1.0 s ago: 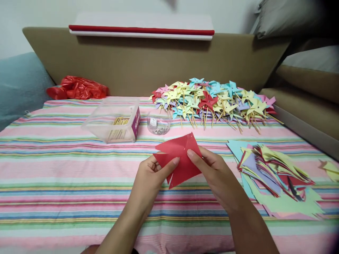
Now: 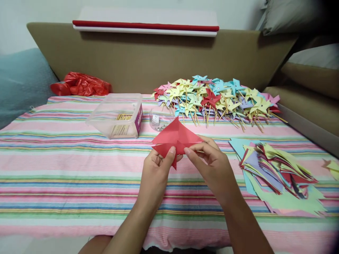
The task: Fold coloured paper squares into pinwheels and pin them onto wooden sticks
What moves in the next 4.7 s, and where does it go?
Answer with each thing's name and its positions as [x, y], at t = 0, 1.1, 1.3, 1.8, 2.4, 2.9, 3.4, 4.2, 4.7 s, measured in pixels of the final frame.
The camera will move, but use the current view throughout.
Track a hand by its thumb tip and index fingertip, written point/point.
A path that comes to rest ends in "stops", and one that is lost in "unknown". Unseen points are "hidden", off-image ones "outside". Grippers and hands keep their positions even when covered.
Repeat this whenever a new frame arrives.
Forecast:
red paper pinwheel: [176, 141] [189, 156] [191, 153] [195, 143] [189, 144] [169, 141] [171, 141] [182, 144] [183, 144]
left hand: [176, 147]/[177, 143] [189, 159]/[178, 135] [191, 158]/[182, 139] [194, 156]/[190, 150] [186, 150]/[181, 150] [168, 141]/[167, 146] [173, 143]/[171, 146] [184, 149]/[178, 156] [186, 149]/[176, 156]
right hand: [187, 150]/[186, 154] [193, 153]/[197, 134] [194, 150]/[198, 135] [198, 143]/[203, 135] [193, 145]/[198, 137] [192, 152]/[203, 127] [182, 157]/[180, 155] [185, 150]/[188, 152] [184, 150]/[189, 152]

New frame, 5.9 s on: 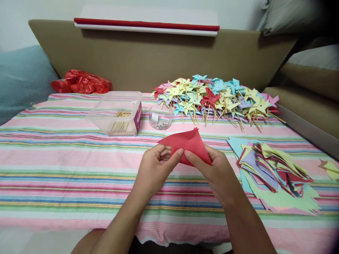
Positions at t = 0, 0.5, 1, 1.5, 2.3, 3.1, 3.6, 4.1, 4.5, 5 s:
red paper pinwheel: [185, 147] [192, 145] [182, 143] [165, 139] [178, 141] [176, 140] [190, 156] [201, 141] [190, 144] [188, 143]
left hand: [185, 149]/[169, 162] [181, 148]/[178, 145] [180, 145]/[179, 148] [164, 139]/[164, 143] [179, 144]/[176, 152] [177, 143]/[174, 151] [188, 154]/[177, 167] [186, 151]/[181, 145] [192, 155]/[189, 150] [187, 149]/[186, 145]
right hand: [185, 151]/[183, 152] [188, 146]/[186, 150] [183, 144]/[180, 145] [181, 154]/[186, 138] [184, 146]/[184, 149] [186, 144]/[192, 144] [191, 155]/[188, 155] [202, 141]/[200, 145] [193, 145]/[191, 150] [189, 143]/[186, 145]

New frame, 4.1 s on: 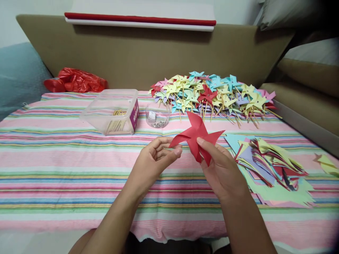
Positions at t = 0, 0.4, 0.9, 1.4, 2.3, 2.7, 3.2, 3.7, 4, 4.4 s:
red paper pinwheel: [198, 138] [186, 141] [184, 140] [168, 139] [176, 140] [177, 140] [176, 141] [166, 139] [172, 142] [171, 140]
left hand: [183, 149]/[178, 143] [188, 152]/[185, 147] [183, 146]/[182, 143] [167, 137]/[168, 139] [177, 143]/[177, 144] [180, 144]/[178, 144] [178, 143]/[178, 147] [167, 138]/[170, 140] [171, 140]/[175, 149] [168, 144]/[168, 148]
right hand: [198, 138]/[196, 142] [189, 142]/[187, 147] [185, 140]/[183, 142] [193, 140]/[200, 126] [182, 144]/[182, 148] [183, 143]/[184, 147] [180, 143]/[181, 148] [186, 148]/[205, 121] [174, 155]/[176, 145] [177, 150]/[187, 126]

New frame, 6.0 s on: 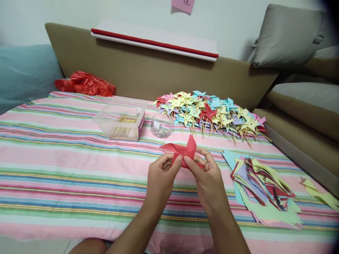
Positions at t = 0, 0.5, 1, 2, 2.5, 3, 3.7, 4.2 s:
red paper pinwheel: [182, 153] [121, 129] [116, 130] [124, 130] [155, 134] [167, 138] [185, 150] [202, 164]
small metal pin: hidden hidden hidden hidden [201, 167] [201, 167] [208, 173] [205, 173]
left hand: [185, 156]/[183, 164] [119, 130]/[120, 132] [113, 130]/[116, 132] [123, 130]/[125, 136] [156, 135]/[154, 138] [168, 139]/[165, 141] [186, 153]/[182, 158] [204, 168]/[200, 176]
right hand: [187, 155]/[194, 148] [177, 134]/[178, 132] [157, 128]/[159, 125] [171, 124]/[171, 123] [208, 167]/[207, 164] [204, 179]/[196, 165] [210, 174]/[207, 173] [207, 175]/[206, 175]

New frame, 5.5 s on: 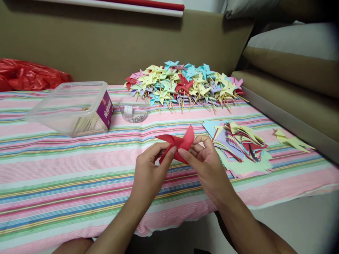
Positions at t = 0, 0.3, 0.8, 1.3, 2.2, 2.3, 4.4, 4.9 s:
red paper pinwheel: [177, 145] [177, 146] [178, 147] [180, 148] [181, 148] [182, 148] [176, 115] [194, 105]
left hand: [176, 150]/[177, 153] [176, 150]/[180, 150] [176, 151]/[178, 150] [178, 152]/[179, 149] [172, 147]/[174, 150] [174, 148]/[175, 149] [88, 85]/[83, 87] [124, 105]/[141, 113]
right hand: [181, 150]/[192, 144] [181, 148]/[178, 143] [181, 148]/[178, 143] [182, 148]/[180, 143] [182, 147]/[181, 146] [182, 147]/[181, 145] [179, 111]/[185, 112] [195, 106]/[191, 110]

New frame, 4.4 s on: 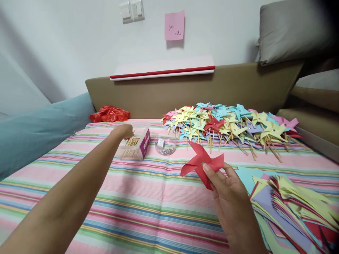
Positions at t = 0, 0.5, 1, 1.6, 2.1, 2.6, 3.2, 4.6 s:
red paper pinwheel: [203, 164] [219, 162] [228, 213] [226, 218] [215, 210] [195, 176] [153, 152] hidden
wooden stick: hidden [162, 168] [184, 190] [201, 201] [199, 200] [189, 176] [156, 179] hidden
left hand: [142, 125]/[138, 126] [162, 161]/[172, 166] [183, 193]/[191, 196] [193, 207]/[201, 217] [190, 207]/[197, 218] [181, 190]/[189, 191] [159, 165]/[162, 175] [182, 191]/[186, 196]
right hand: [205, 164]/[212, 161] [220, 166]/[217, 165] [220, 189]/[224, 200] [217, 192]/[218, 209] [211, 193]/[213, 199] [194, 172]/[189, 174] [174, 168]/[170, 177] outside/[336, 180]

